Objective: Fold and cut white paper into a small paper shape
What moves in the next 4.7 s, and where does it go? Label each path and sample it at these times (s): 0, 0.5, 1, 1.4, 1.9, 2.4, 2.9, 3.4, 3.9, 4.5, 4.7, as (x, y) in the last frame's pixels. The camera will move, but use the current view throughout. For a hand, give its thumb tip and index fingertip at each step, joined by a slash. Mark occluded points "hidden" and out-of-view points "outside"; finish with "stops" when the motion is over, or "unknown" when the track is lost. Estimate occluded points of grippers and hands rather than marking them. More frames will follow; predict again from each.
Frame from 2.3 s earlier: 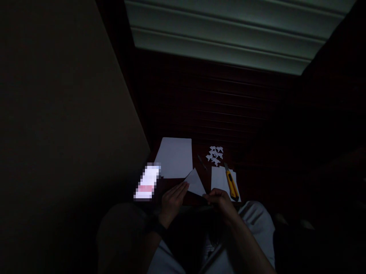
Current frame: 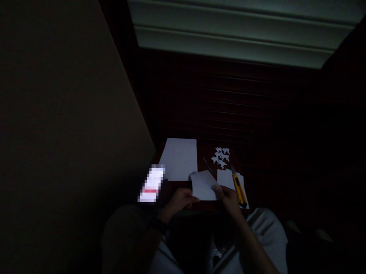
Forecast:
folded white paper: (205, 186) (205, 185) (207, 192) (204, 196) (204, 195) (203, 201) (206, 192) (202, 192) (204, 193) (208, 205) (207, 207)
left hand: (199, 199)/(194, 202) (194, 190)/(196, 189) (194, 192)/(197, 191) (194, 192)/(197, 194) (194, 192)/(198, 189) (194, 196)/(197, 194) (188, 182)/(192, 178) (189, 182)/(188, 178) (193, 180)/(192, 175) (204, 186)/(202, 180) (204, 187)/(202, 182)
right hand: (218, 188)/(216, 190) (217, 195)/(222, 198) (220, 190)/(217, 188) (217, 191)/(214, 190) (216, 196)/(213, 191) (218, 202)/(214, 197) (220, 198)/(215, 196) (216, 204)/(214, 187) (209, 202)/(209, 194) (212, 190)/(209, 191) (212, 192)/(209, 194)

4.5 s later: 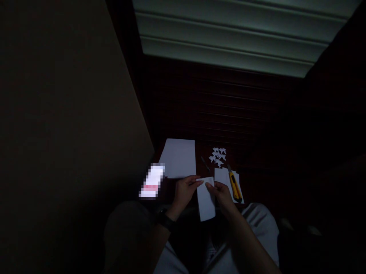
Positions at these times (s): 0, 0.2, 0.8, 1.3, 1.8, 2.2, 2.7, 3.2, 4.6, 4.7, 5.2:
right hand: (210, 185)/(207, 187) (210, 187)/(207, 189) (211, 187)/(210, 190) (211, 187)/(213, 192) (211, 187)/(212, 192) (211, 186)/(211, 190) (212, 186)/(211, 190) (211, 185)/(212, 190) (211, 186)/(214, 192) (211, 185)/(214, 191) (215, 182)/(214, 187)

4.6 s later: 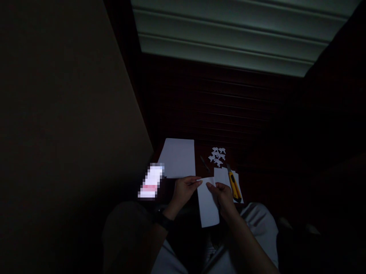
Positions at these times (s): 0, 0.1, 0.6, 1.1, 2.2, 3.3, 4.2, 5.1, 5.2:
folded white paper: (208, 202) (208, 202) (207, 201) (208, 203) (205, 195) (203, 191) stops
left hand: (201, 182)/(201, 178) (200, 182)/(201, 178) (201, 183)/(201, 179) (202, 183)/(202, 178) (197, 178)/(197, 174) (196, 179)/(197, 184) (201, 185)/(201, 187) stops

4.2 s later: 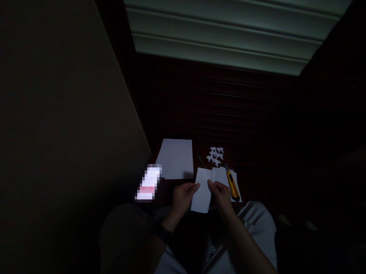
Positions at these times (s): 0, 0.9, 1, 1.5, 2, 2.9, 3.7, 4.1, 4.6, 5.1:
folded white paper: (202, 190) (203, 191) (202, 191) (202, 203) (201, 199) (204, 187) (201, 187) (198, 188) (200, 194) (199, 192)
left hand: (199, 186)/(199, 187) (199, 187)/(199, 188) (199, 187)/(199, 188) (206, 179)/(203, 176) (204, 174)/(201, 173) (196, 170)/(204, 169) (198, 171)/(206, 168) (191, 168)/(197, 163) (199, 187)/(200, 188) (201, 185)/(201, 185)
right hand: (212, 183)/(212, 191) (212, 183)/(212, 189) (212, 183)/(211, 188) (205, 187)/(207, 193) (206, 185)/(208, 191) (212, 182)/(212, 188) (210, 183)/(210, 189) (210, 186)/(212, 193) (207, 188)/(210, 194) (210, 183)/(204, 181)

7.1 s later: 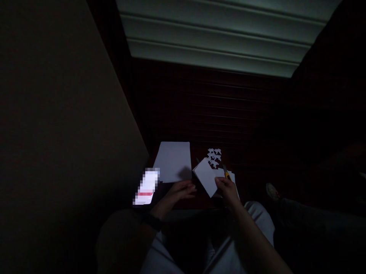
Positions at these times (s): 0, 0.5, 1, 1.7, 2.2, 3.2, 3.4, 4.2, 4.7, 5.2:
folded white paper: (207, 177) (200, 184) (198, 180) (195, 180) (198, 181) (207, 172) (202, 174) (196, 184) (195, 194) (199, 192)
left hand: (194, 187)/(197, 183) (197, 186)/(201, 187) (192, 183)/(193, 184) (198, 187)/(199, 186) (198, 189)/(200, 184) (200, 189)/(197, 176) (193, 182)/(195, 176) (195, 185)/(197, 178) (193, 181)/(195, 181) (197, 189)/(200, 190)
right hand: (217, 180)/(215, 180) (212, 189)/(211, 182) (207, 197)/(210, 180) (204, 193)/(201, 183) (208, 190)/(206, 184) (214, 181)/(210, 179) (213, 184)/(209, 180) (207, 183)/(205, 181) (204, 191)/(204, 194) (206, 190)/(205, 193)

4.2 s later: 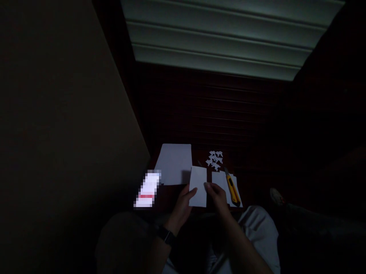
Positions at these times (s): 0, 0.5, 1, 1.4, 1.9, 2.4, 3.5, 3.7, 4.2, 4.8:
folded white paper: (198, 186) (197, 197) (201, 195) (202, 197) (205, 195) (202, 191) (204, 196) (205, 196) (205, 197) (206, 200)
left hand: (197, 188)/(199, 181) (194, 184)/(196, 183) (199, 192)/(202, 193) (198, 196)/(201, 195) (199, 195)/(202, 192) (193, 185)/(198, 182) (200, 190)/(202, 186) (197, 186)/(201, 189) (194, 187)/(194, 179) (197, 194)/(199, 188)
right hand: (208, 186)/(206, 184) (205, 195)/(206, 197) (208, 194)/(207, 196) (210, 196)/(207, 193) (212, 197)/(207, 190) (213, 192)/(209, 190) (211, 193)/(211, 196) (214, 192)/(212, 195) (211, 199)/(212, 187) (214, 192)/(214, 193)

